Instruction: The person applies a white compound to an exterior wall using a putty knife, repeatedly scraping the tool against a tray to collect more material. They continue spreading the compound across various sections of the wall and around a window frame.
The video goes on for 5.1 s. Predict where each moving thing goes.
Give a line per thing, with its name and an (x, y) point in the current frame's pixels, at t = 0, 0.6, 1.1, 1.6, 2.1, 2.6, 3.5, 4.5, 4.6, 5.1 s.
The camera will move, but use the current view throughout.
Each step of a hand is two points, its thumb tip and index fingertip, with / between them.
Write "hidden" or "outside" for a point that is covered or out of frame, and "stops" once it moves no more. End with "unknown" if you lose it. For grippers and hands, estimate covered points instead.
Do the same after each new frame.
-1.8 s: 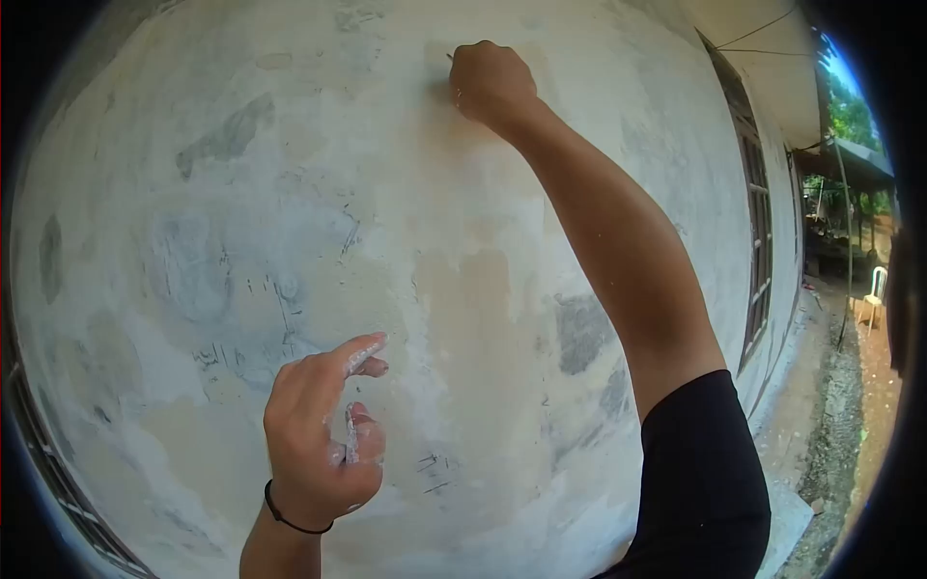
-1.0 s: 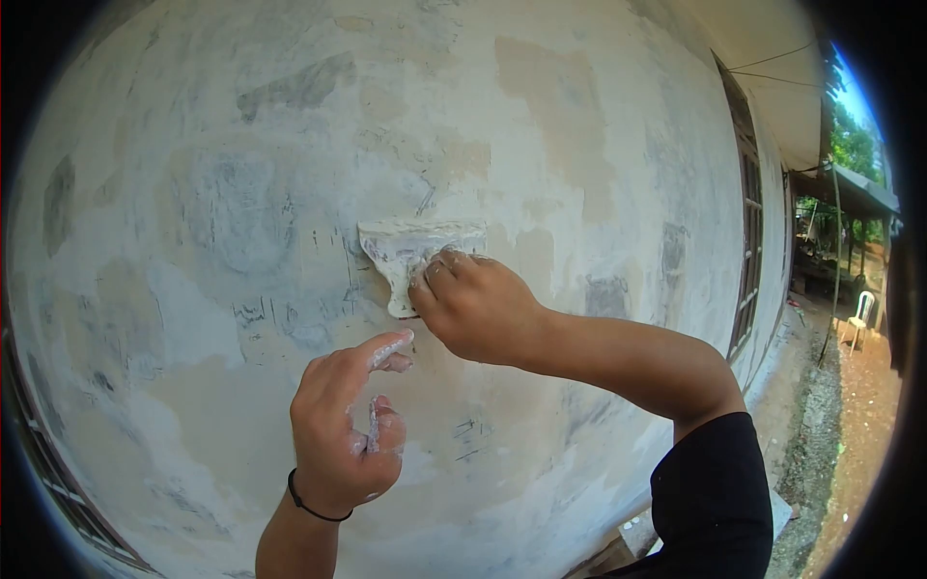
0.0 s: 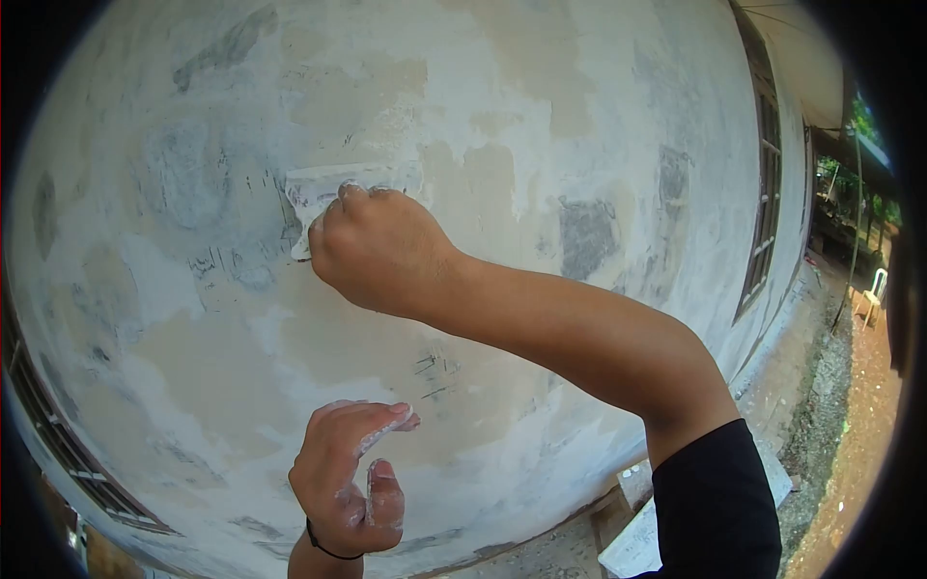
red putty knife coated in white compound: (330, 195) (333, 35) (350, 251) (710, 541) (689, 510) (689, 508) (686, 509) (491, 414) (414, 383) (215, 280)
left hand: (380, 464)/(388, 408) (236, 439)/(227, 377) (322, 469)/(338, 425) (677, 527)/(688, 521) (659, 543)/(670, 535) (659, 542)/(670, 534) (653, 535)/(664, 521) (323, 514)/(333, 485) (273, 492)/(280, 460) (160, 402)/(146, 352)
right hand: (358, 246)/(355, 246) outside (396, 278)/(385, 270) (712, 551)/(713, 545) (688, 521)/(690, 513) (687, 519)/(689, 512) (696, 508)/(693, 507) (525, 427)/(514, 400) (448, 407)/(447, 366) (232, 303)/(236, 266)

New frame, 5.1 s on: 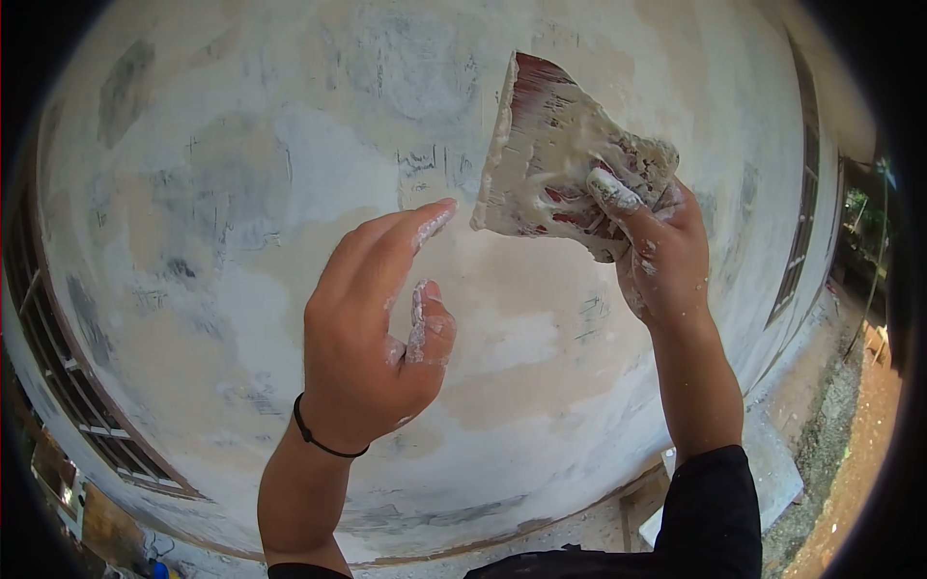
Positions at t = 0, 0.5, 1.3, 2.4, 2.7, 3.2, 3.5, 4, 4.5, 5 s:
red putty knife coated in white compound: (558, 162) (494, 147) (409, 217) (435, 104) (416, 124) (412, 410) (617, 463) (728, 506) (721, 490) (719, 490)
left hand: (417, 300)/(440, 216) (327, 322)/(346, 228) (265, 381)/(277, 284) (278, 397)/(287, 301) (266, 408)/(271, 319) (360, 438)/(376, 359) (595, 477)/(620, 420) (721, 491)/(724, 487) (708, 500)/(709, 497) (702, 502)/(704, 500)
right hand: (607, 187)/(594, 157) (539, 202)/(519, 156) (461, 223)/(427, 202) (495, 92)/(472, 69) (459, 147)/(447, 122) (433, 443)/(426, 419) (630, 476)/(626, 463) (730, 517)/(730, 511) (721, 499)/(723, 494) (720, 498)/(720, 496)

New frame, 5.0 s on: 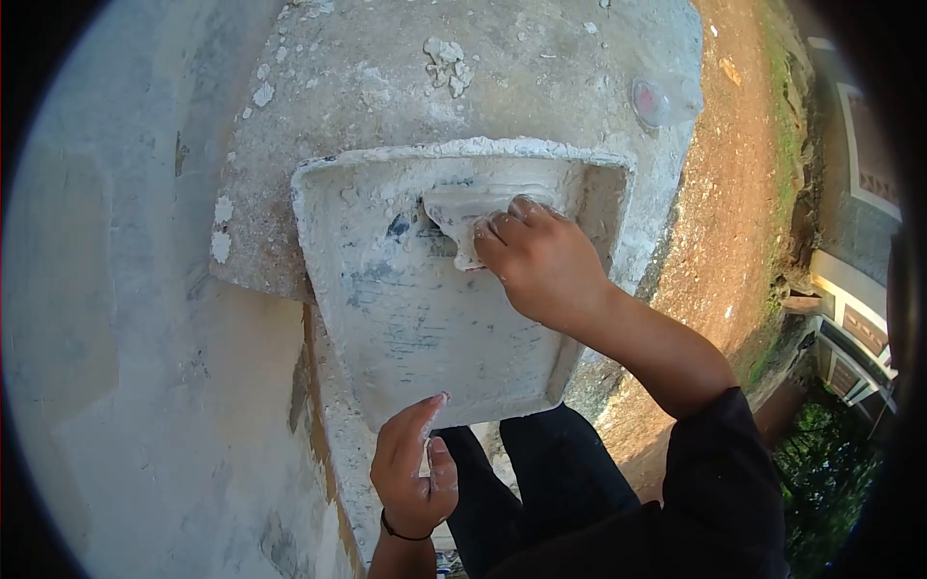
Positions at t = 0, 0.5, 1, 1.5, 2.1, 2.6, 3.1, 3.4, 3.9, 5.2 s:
red putty knife coated in white compound: (469, 217) (466, 218) (474, 222) (470, 236) (487, 304) (472, 326) (411, 390) (427, 379) (431, 375) (439, 339)
rectangular plaster-coated tray: (455, 281) (450, 286) (453, 296) (457, 304) (454, 309) (456, 333) (432, 364) (422, 338) (421, 333) (399, 360)
left hand: (436, 439)/(435, 402) (419, 450)/(420, 408) (410, 471)/(405, 430) (411, 486)/(407, 449) (413, 511)/(406, 473) (421, 550)/(411, 520) outside/(373, 565) outside/(364, 560) (383, 449)/(383, 415) (379, 453)/(367, 408)
right hand: (500, 260)/(493, 237) (519, 234)/(499, 227) (530, 232)/(494, 213) (527, 252)/(497, 225) (514, 334)/(518, 315) (492, 358)/(495, 322) (423, 413)/(428, 393) (444, 394)/(451, 372) (455, 387)/(447, 368) (465, 349)/(460, 330)

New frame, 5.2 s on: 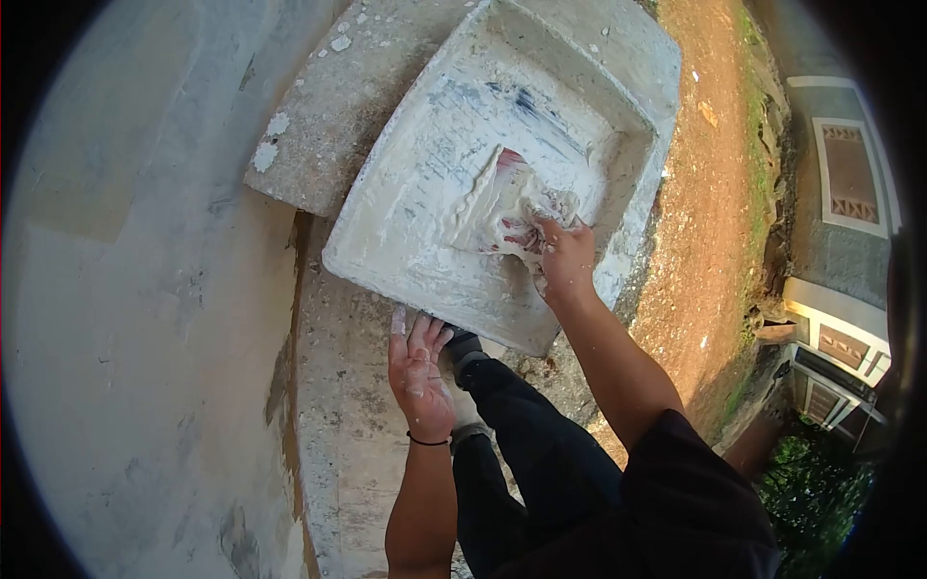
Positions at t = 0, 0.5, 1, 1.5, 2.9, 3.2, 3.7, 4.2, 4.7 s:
red putty knife coated in white compound: (507, 211) (529, 174) (574, 205) (608, 296) hidden hidden hidden hidden hidden
rectangular plaster-coated tray: (492, 181) (497, 169) (500, 172) (550, 527) stops
left hand: (421, 353)/(401, 309) (420, 343)/(396, 301) (422, 332)/(403, 295) (361, 535)/(323, 466) unknown
right hand: (538, 215)/(529, 204) (559, 186)/(549, 179) (602, 208)/(583, 198) (661, 290)/(602, 246) unknown

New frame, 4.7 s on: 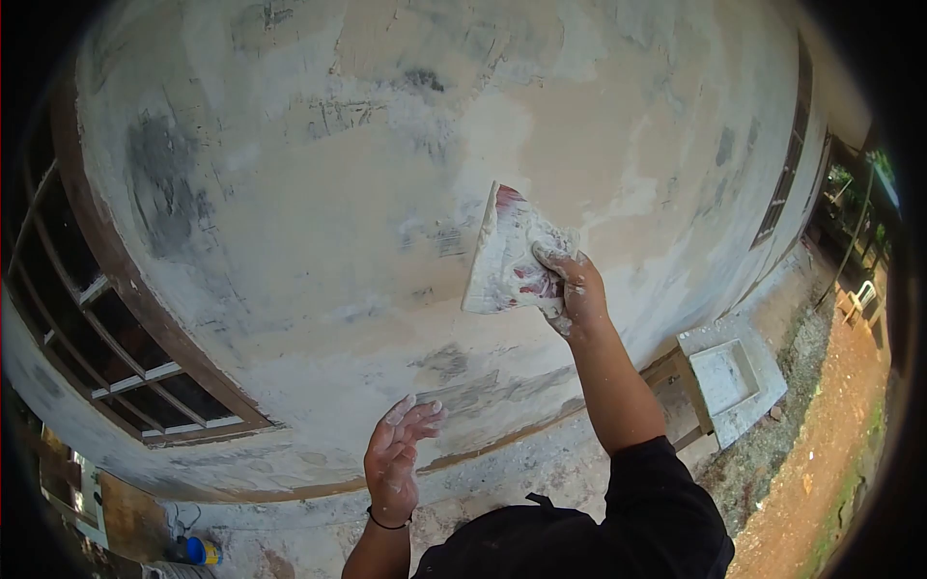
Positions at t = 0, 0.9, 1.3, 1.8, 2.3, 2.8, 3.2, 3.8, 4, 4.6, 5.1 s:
red putty knife coated in white compound: (513, 261) (201, 246) (162, 79) (220, 136) (214, 26) (225, 186) (198, 22) (215, 213) (229, 82) (259, 191) (288, 3)
left hand: (410, 447)/(406, 395) (79, 409)/(83, 336) (63, 361)/(62, 295) (113, 310)/(121, 249) (130, 292)/(137, 230) (130, 296)/(138, 235) (116, 300)/(126, 239) (125, 310)/(134, 247) (121, 305)/(131, 241) (119, 269)/(132, 204) (123, 255)/(143, 190)
right hand: (545, 251)/(528, 238) (203, 232)/(220, 196) (168, 64)/(181, 49) (238, 176)/(227, 152) outside (245, 222)/(233, 206) outside (245, 226)/(243, 216) (255, 48)/(241, 44) (267, 248)/(257, 226) outside

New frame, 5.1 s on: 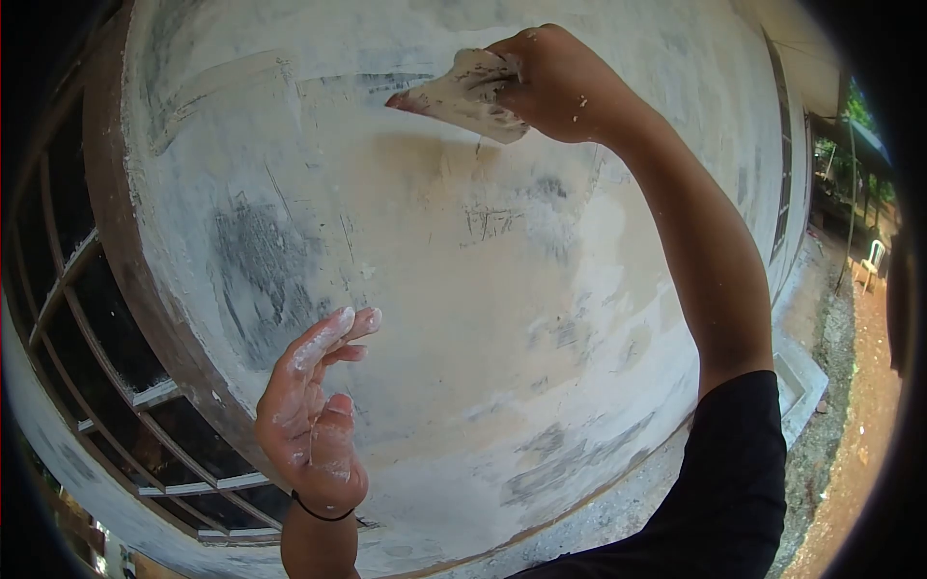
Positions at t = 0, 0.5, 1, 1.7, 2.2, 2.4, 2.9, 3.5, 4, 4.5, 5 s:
red putty knife coated in white compound: (466, 98) (472, 239) (474, 233) (460, 133) (474, 349) (480, 245) (459, 135) (483, 116) (469, 316) (507, 51) (431, 385)
left hand: (338, 400)/(332, 308) (395, 395)/(393, 300) (375, 444)/(382, 328) (365, 400)/(368, 310) (388, 430)/(396, 329) (390, 436)/(398, 328) (383, 403)/(389, 301) (380, 398)/(383, 299) (377, 406)/(378, 310) (367, 396)/(367, 302) (376, 388)/(375, 297)
right hand: (514, 100)/(486, 73) (488, 288)/(480, 264) (512, 211)/(486, 197) (472, 183)/(461, 160) (508, 374)/(497, 359) (518, 231)/(500, 221) (494, 169)/(484, 156) (524, 105)/(500, 80) (485, 366)/(476, 344) (539, 42)/(534, 40) (466, 413)/(458, 394)

